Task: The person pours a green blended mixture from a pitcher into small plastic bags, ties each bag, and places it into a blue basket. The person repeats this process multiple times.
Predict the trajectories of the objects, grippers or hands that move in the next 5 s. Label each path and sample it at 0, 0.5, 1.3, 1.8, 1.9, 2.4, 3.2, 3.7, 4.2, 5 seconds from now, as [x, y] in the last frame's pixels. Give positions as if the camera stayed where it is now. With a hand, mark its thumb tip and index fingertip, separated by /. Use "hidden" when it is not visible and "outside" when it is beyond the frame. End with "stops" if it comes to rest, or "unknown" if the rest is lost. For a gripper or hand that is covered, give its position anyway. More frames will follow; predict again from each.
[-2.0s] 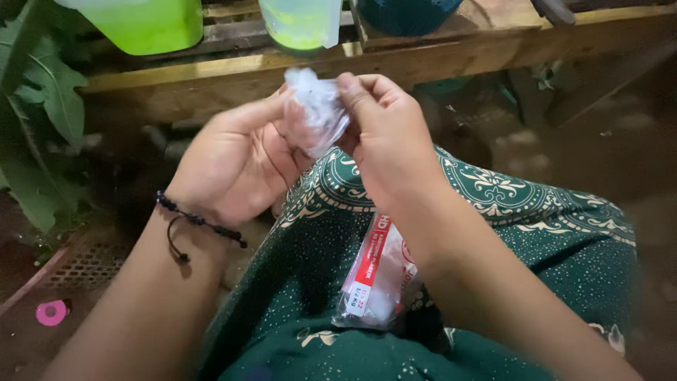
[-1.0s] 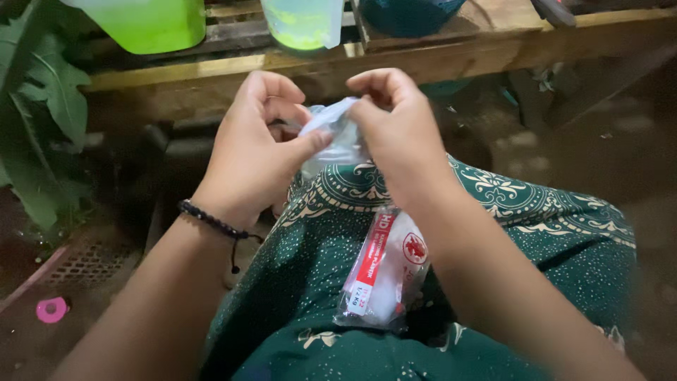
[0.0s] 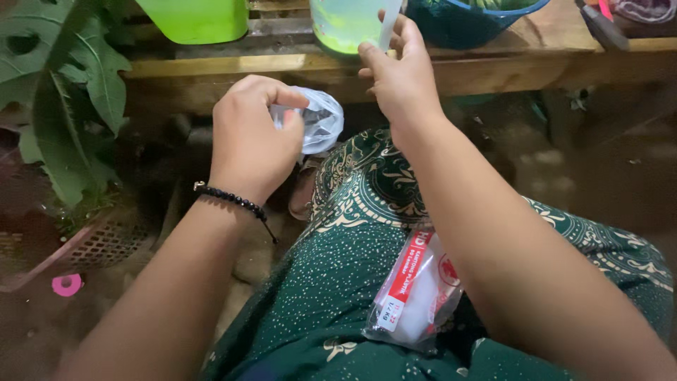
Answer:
small clear plastic bag: [315, 120] [297, 120] [315, 113] [319, 122] [319, 122] [320, 127] [320, 127] [323, 128] [323, 129] [327, 137]
translucent plastic pitcher: [351, 21] [356, 51] [415, 68] [418, 66] [419, 66] [409, 65] [400, 54] [396, 51] [392, 53] [375, 59]
left hand: [292, 113]/[297, 103] [278, 107]/[282, 102] [305, 107]/[323, 86] [314, 114]/[325, 90] [313, 114]/[322, 90] [315, 115]/[324, 89] [315, 122]/[325, 92] [318, 119]/[329, 89] [320, 118]/[330, 87] [332, 117]/[338, 91]
right hand: [364, 52]/[381, 24] [430, 10]/[417, 3] [477, 13]/[467, 8] [477, 8]/[470, 14] [477, 9]/[470, 10] [460, 10]/[452, 4] [450, 2]/outside [449, 6]/outside [441, 9]/outside [429, 26]/[395, 3]

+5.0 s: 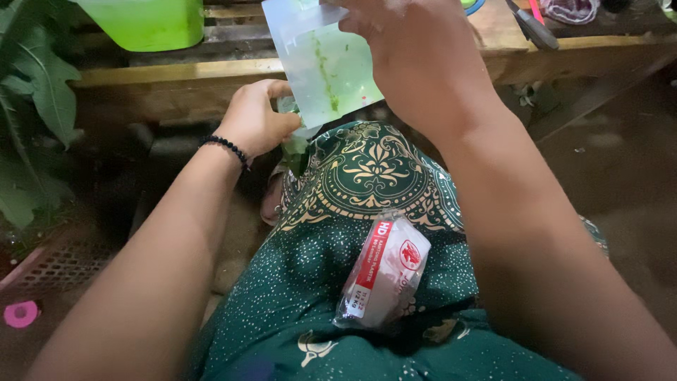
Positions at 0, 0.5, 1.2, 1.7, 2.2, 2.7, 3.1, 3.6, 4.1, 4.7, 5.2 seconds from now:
small clear plastic bag: [295, 141] [298, 143] [309, 98] [233, 94] [209, 122] [251, 117] [370, 113] [454, 166] [498, 193] [475, 181] [468, 189]
translucent plastic pitcher: [328, 61] [332, 57] [416, 47] outside outside stops
left hand: [298, 121]/[303, 95] [294, 115]/[299, 88] [298, 74]/[314, 48] [214, 84]/[232, 59] [187, 118]/[204, 86] [232, 105]/[259, 79] [354, 103]/[390, 69] [453, 118]/[489, 70] [479, 159]/[471, 158] [476, 116]/[478, 112] [469, 127]/[470, 120]
right hand: [379, 30]/[345, 9] [373, 20]/[358, 4] [472, 37]/[465, 25] [370, 42]/[370, 35] [330, 41]/[337, 34] [342, 52]/[370, 27] [414, 67]/[385, 83] [505, 119]/[497, 125] [549, 140]/[540, 147] [528, 158]/[524, 149] [473, 176]/[484, 133]

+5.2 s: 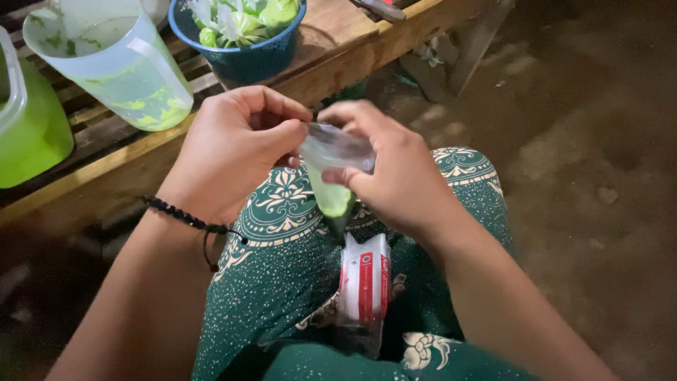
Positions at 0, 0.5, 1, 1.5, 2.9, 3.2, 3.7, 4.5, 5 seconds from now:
small clear plastic bag: [335, 178] [326, 178] [315, 172] [294, 182] [292, 185] [285, 190] [314, 208] [303, 131] [286, 131]
left hand: [307, 127]/[308, 119] [276, 143]/[300, 80] [338, 184]/[356, 182] [311, 163]/[302, 166] [276, 171]/[280, 155] [276, 172]/[264, 169] [293, 172]/[299, 183] [255, 112]/[269, 107] [268, 121]/[263, 129]
right hand: [331, 166]/[324, 125] [319, 138]/[309, 135] [338, 67]/[317, 70] [365, 68]/[344, 72] [292, 137]/[283, 143] [292, 119]/[286, 136] [349, 88]/[331, 102] [312, 165]/[300, 163] [290, 153]/[299, 163]

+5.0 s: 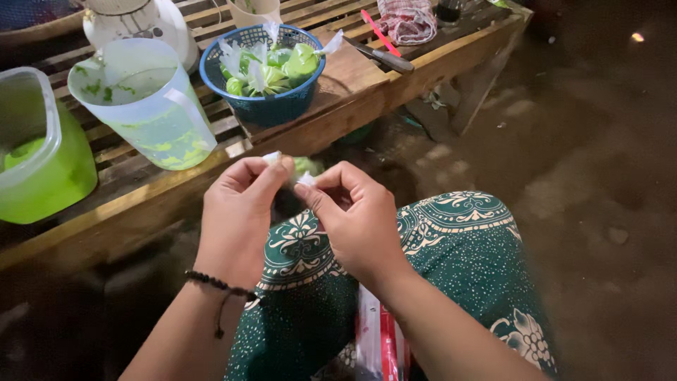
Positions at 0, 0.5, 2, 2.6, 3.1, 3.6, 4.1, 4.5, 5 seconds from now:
small clear plastic bag: [299, 171] [283, 220] [286, 246] [255, 261] [206, 257] [206, 224] [217, 197] [229, 202] [233, 201]
left hand: [282, 162]/[278, 169] [263, 197]/[267, 199] [280, 235]/[268, 227] [216, 221]/[221, 210] [159, 219]/[183, 207] [162, 174]/[191, 160] [185, 155]/[201, 146] [219, 154]/[223, 155] [221, 157]/[222, 151]
right hand: [303, 191]/[310, 201] [293, 197]/[293, 186] [290, 207]/[298, 224] [239, 207]/[227, 205] [188, 207]/[179, 210] [186, 161]/[173, 167] [191, 144]/[198, 153] [216, 156]/[228, 160] [215, 149]/[219, 152]

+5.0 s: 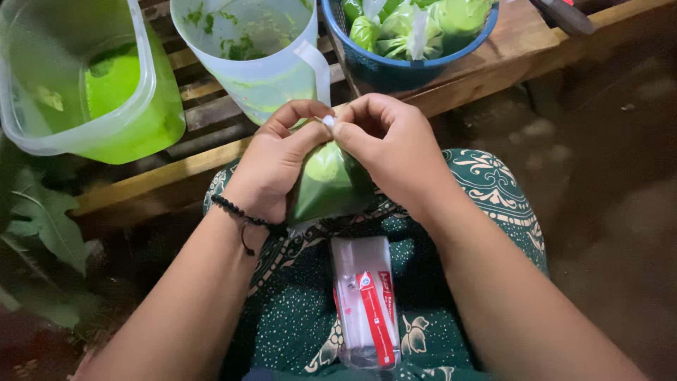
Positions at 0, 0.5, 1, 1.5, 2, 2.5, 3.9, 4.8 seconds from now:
small clear plastic bag: [330, 182] [344, 193] [367, 200] [420, 173] outside stops
translucent plastic pitcher: [252, 53] [252, 53] [252, 53] [252, 53] [252, 53] [252, 53] [257, 55] [266, 52]
red-labeled pack of plastic bags: [365, 302] [365, 302] [365, 302] [365, 302] [365, 302] [365, 302] [426, 344] [449, 292]
left hand: [326, 125]/[327, 117] [321, 129]/[337, 124] [369, 134]/[386, 150] [398, 106]/[447, 122] outside outside [289, 113]/[278, 108] [432, 193]/[443, 186]
right hand: [333, 124]/[334, 126] [356, 119]/[351, 128] [388, 106]/[386, 116] [481, 99]/[439, 108] [517, 122]/[490, 115] [497, 136]/[479, 126] [399, 294]/[413, 272] [437, 216]/[424, 209]

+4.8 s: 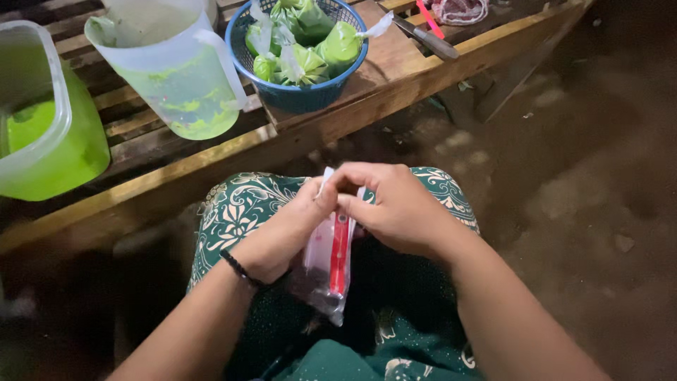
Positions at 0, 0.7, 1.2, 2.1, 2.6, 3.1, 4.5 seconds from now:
red-labeled pack of plastic bags: [326, 252] [312, 231] [282, 243] [304, 274] [288, 301] [303, 332] [287, 331]
small clear plastic bag: hidden hidden hidden [274, 172] [273, 184] [315, 182] [255, 195]
left hand: [332, 183]/[352, 182] [325, 227]/[330, 184] [267, 177]/[273, 145] [285, 221]/[300, 231] [295, 221]/[303, 200] [324, 287]/[332, 265] [230, 162]/[212, 171]
right hand: [341, 204]/[333, 200] [331, 176]/[325, 165] [294, 171]/[257, 133] [280, 120]/[286, 113] [293, 140]/[299, 139] [351, 103]/[352, 105] [224, 157]/[244, 158]

